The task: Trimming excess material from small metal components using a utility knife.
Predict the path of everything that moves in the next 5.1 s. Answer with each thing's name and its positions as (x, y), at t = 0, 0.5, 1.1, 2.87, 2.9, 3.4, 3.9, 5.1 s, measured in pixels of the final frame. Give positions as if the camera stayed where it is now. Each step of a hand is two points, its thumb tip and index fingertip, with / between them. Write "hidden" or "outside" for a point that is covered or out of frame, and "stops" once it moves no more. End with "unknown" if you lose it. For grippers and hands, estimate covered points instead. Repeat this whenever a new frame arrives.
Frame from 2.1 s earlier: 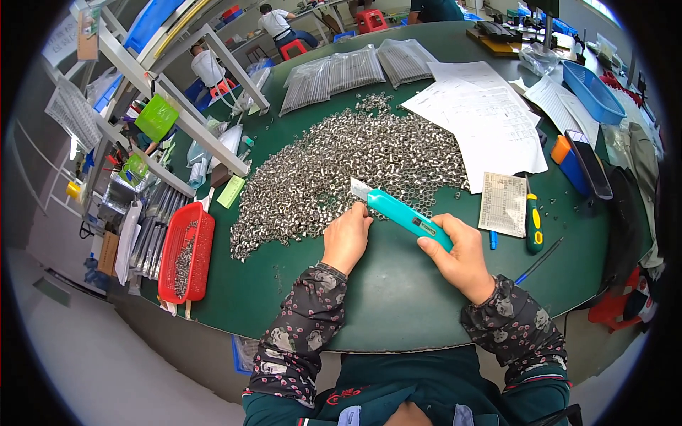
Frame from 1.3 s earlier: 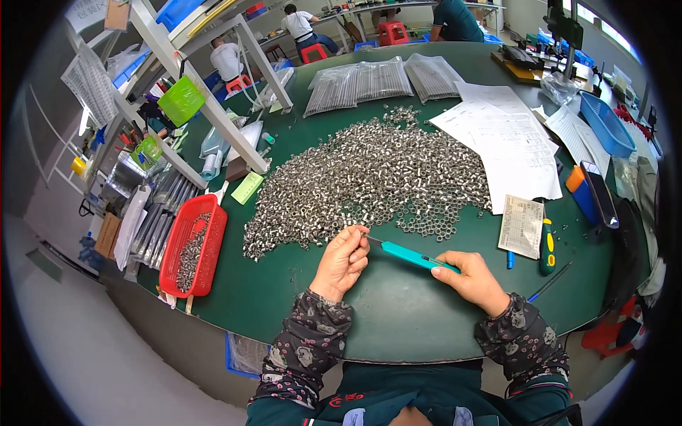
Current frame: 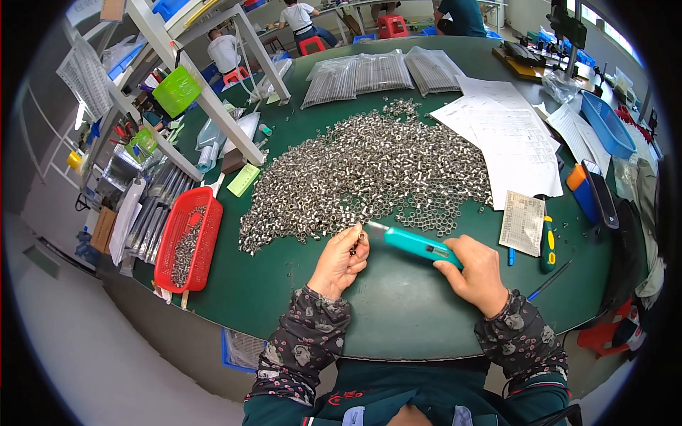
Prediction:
handful of small metal rings: (356, 244) (355, 238) (359, 231) (362, 231) (362, 231) (360, 232) (364, 234) (358, 235)
left hand: (355, 226)/(362, 238) (350, 224)/(363, 228) (352, 227)/(360, 225) (358, 232)/(364, 223) (359, 232)/(365, 224) (357, 231)/(364, 226) (360, 231)/(368, 228) (353, 227)/(365, 237)
right hand: (440, 262)/(448, 247) (442, 261)/(450, 248) (435, 271)/(442, 258) (435, 271)/(440, 261) (434, 272)/(440, 262) (440, 264)/(448, 250) (434, 273)/(440, 266) (438, 269)/(443, 259)

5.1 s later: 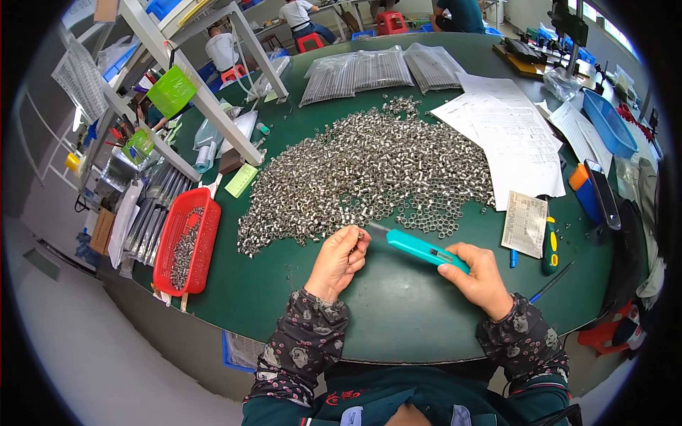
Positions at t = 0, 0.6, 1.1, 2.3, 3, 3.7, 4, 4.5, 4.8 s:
teal utility knife: (420, 248) (418, 252) (415, 256) (415, 257) (440, 223) (428, 234) (418, 251) (414, 257) (413, 258)
left hand: (353, 228)/(365, 238) (352, 229)/(359, 225) unknown
right hand: (439, 272)/(444, 261) (438, 272)/(443, 260) (435, 275)/(442, 263) (436, 275)/(442, 263) (455, 250)/(462, 241) (446, 256)/(454, 245) (437, 269)/(442, 259) (434, 275)/(439, 266) (434, 274)/(439, 265)

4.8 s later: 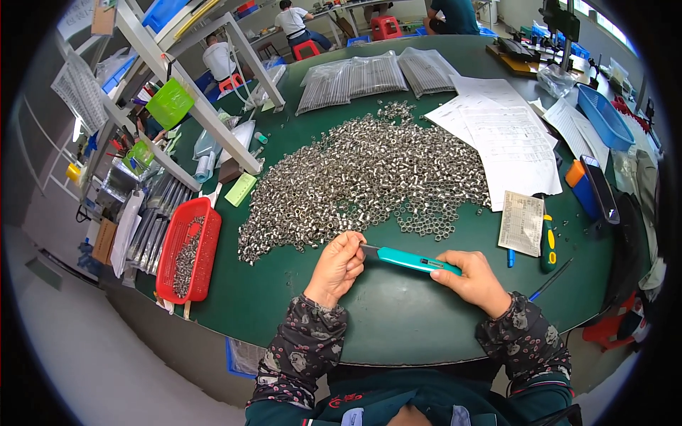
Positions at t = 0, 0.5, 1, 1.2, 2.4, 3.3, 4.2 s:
right hand: (432, 277)/(437, 267) (434, 275)/(439, 263) (435, 274)/(440, 262) (435, 274)/(441, 261) (445, 270)/(451, 253) (436, 272)/(439, 270) (441, 266)/(450, 249)

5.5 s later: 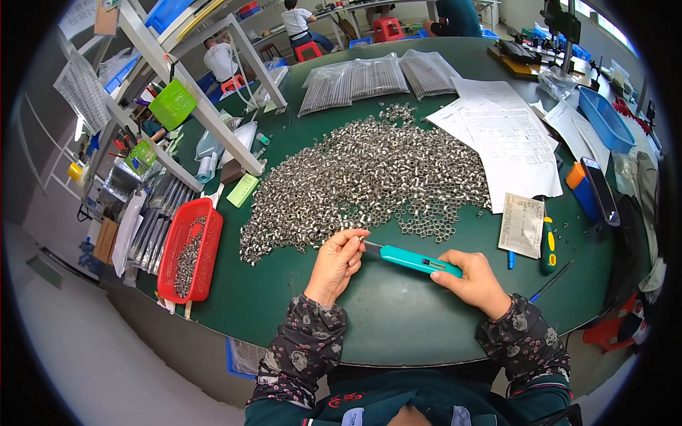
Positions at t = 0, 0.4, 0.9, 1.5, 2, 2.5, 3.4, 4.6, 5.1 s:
teal utility knife: (413, 260) (431, 235) (420, 251) (415, 260) (428, 243) (423, 249) (438, 225) (416, 254) (412, 262)
handful of small metal rings: (361, 240) (359, 239) (357, 233) (362, 240) (356, 241) (355, 238) (353, 255) (352, 242) (362, 243)
right hand: (434, 277)/(441, 269) (445, 264)/(456, 251) (440, 271)/(448, 260) (435, 279)/(442, 268) (445, 265)/(453, 255) (443, 269)/(451, 255) (451, 253)/(458, 245) (435, 274)/(440, 264) (433, 278)/(438, 270)

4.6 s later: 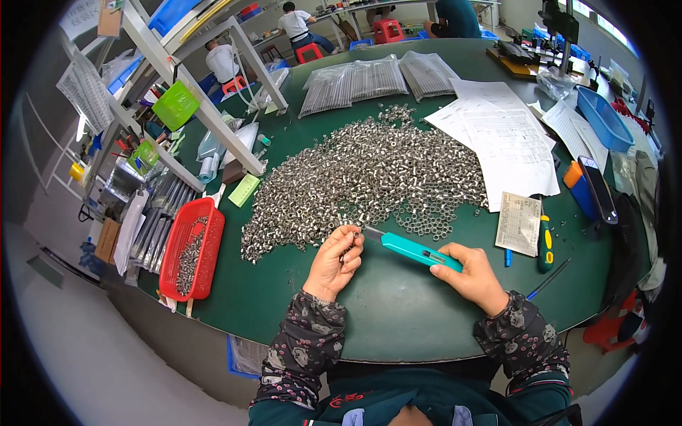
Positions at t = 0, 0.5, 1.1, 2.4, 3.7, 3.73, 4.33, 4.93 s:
left hand: (349, 235)/(355, 230) (353, 236)/(362, 235) (356, 235)/(363, 242) (351, 235)/(357, 232) (352, 233)/(362, 248) (352, 233)/(362, 250) (347, 232)/(358, 236) (348, 234)/(360, 233)

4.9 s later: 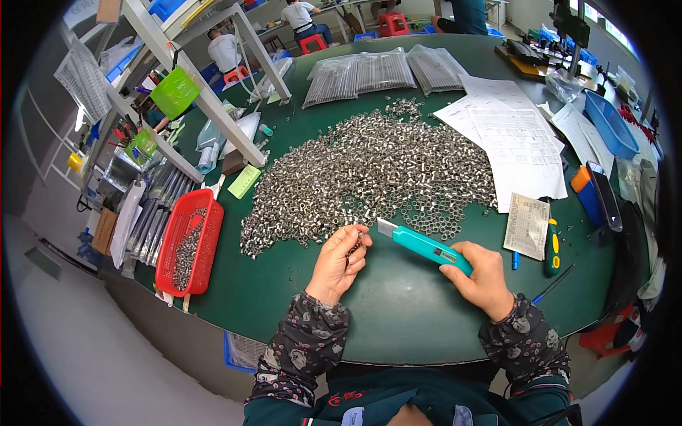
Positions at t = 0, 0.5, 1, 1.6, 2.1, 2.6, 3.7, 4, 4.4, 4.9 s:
teal utility knife: (426, 247) (425, 248) (421, 257) (424, 253) (417, 261) (418, 258) (424, 248) (423, 252) (418, 261) (430, 240)
handful of small metal rings: (355, 245) (354, 246) (360, 237) (359, 233) (366, 236) (361, 231) (357, 246) (362, 236) stops
left hand: (352, 230)/(364, 230) (355, 233)/(362, 227) (358, 234)/(363, 231) stops
right hand: (444, 270)/(453, 256) (443, 270)/(451, 257) (440, 275)/(447, 263) (442, 272)/(446, 267) (440, 277)/(442, 278) (438, 275)/(447, 267) (442, 271)/(452, 264) (440, 273)/(449, 265) (436, 279)/(444, 272) (444, 269)/(456, 261)

